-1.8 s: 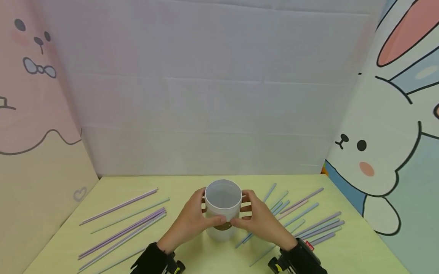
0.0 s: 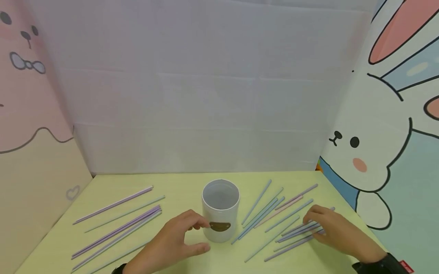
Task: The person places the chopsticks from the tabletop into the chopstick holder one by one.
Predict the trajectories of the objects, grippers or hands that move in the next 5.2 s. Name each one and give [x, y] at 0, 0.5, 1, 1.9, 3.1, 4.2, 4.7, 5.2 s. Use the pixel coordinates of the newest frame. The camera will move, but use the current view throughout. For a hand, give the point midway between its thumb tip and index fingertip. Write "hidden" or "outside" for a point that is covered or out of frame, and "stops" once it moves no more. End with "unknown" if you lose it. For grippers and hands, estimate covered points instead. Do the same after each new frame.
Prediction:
purple chopstick: [297, 245] [298, 246] [299, 252] [245, 236] [204, 224] [212, 167] [215, 185] [218, 191]
left hand: [208, 237] [212, 250] [211, 248] [207, 236] [202, 227] [210, 159] [214, 175] [213, 177]
right hand: [307, 231] [315, 236] [318, 240] [258, 233] [241, 206] [224, 204] stops

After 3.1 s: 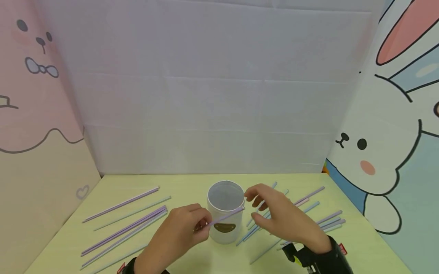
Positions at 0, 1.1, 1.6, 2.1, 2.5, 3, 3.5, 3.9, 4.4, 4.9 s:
purple chopstick: [209, 224] [218, 168] [221, 186] [223, 191] stops
pale green chopstick: hidden hidden hidden hidden hidden [310, 238] [310, 238] [310, 238] [309, 241] [297, 252]
left hand: [207, 227] [216, 160] [219, 176] [219, 178] [217, 179] [207, 211] [208, 247] [214, 258] [221, 259] [222, 255]
right hand: [246, 206] [229, 205] [226, 205] [226, 205] [228, 204] [265, 210] [318, 227] [324, 233] [326, 236] [320, 246]

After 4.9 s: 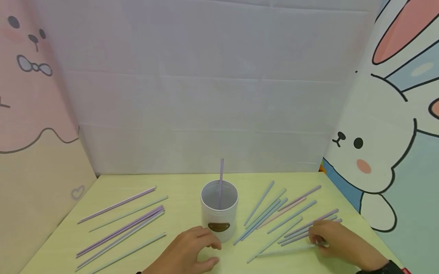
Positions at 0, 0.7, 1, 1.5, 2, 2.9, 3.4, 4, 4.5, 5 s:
pale green chopstick: [294, 250] [233, 248] [213, 244] [212, 241] [208, 219] [215, 154] [215, 177] [219, 193] stops
left hand: [218, 254] [222, 248] [219, 247] [217, 242] [207, 221] [215, 153] [215, 168] [215, 171] [209, 174] [206, 219]
right hand: [317, 245] [252, 246] [235, 243] [231, 234] [243, 189] [223, 206] [223, 205] [223, 205] [231, 202] [280, 207]

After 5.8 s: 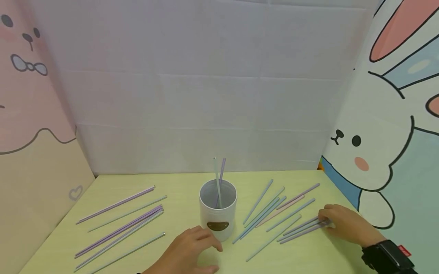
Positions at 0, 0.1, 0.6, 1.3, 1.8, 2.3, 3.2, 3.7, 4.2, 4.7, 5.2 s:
purple chopstick: [309, 231] [309, 230] [304, 241] [244, 240] [217, 237] [212, 236] [200, 158] [213, 162] [216, 185] [216, 192] [211, 192]
left hand: [219, 259] [219, 259] [219, 257] [222, 238] [222, 237] [220, 236] [200, 162] [213, 159] [215, 172] [213, 172] [207, 178]
right hand: [322, 228] [321, 228] [321, 236] [269, 239] [237, 236] [232, 233] [231, 199] [223, 205] stops

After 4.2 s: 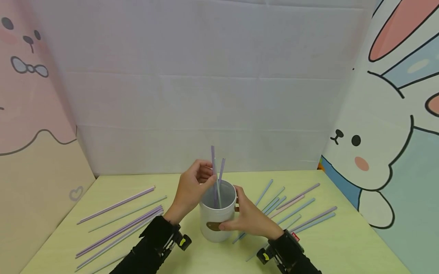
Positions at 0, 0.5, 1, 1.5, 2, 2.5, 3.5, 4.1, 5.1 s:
purple chopstick: [215, 185] [215, 192] [210, 193] stops
blue chopstick: [307, 226] [307, 226] [307, 226] [307, 226] [307, 226] [307, 226] [295, 237] [245, 247] [216, 245]
left hand: [214, 172] [212, 172] [206, 178] [203, 205] [210, 240] [221, 258] [216, 251] [221, 246] [223, 244]
right hand: [223, 204] [223, 205] [224, 204] [259, 201] [307, 220] [322, 223] [319, 231] [270, 244] [239, 238]

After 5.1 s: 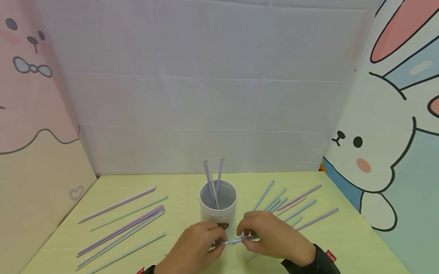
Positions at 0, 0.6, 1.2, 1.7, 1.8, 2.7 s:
blue chopstick: [217, 244] [216, 206] [212, 154] [217, 178] [217, 179] [218, 196]
left hand: [223, 244] [218, 207] [212, 152] [217, 171] [217, 172] [210, 181]
right hand: [239, 239] [239, 195] [225, 209] stops

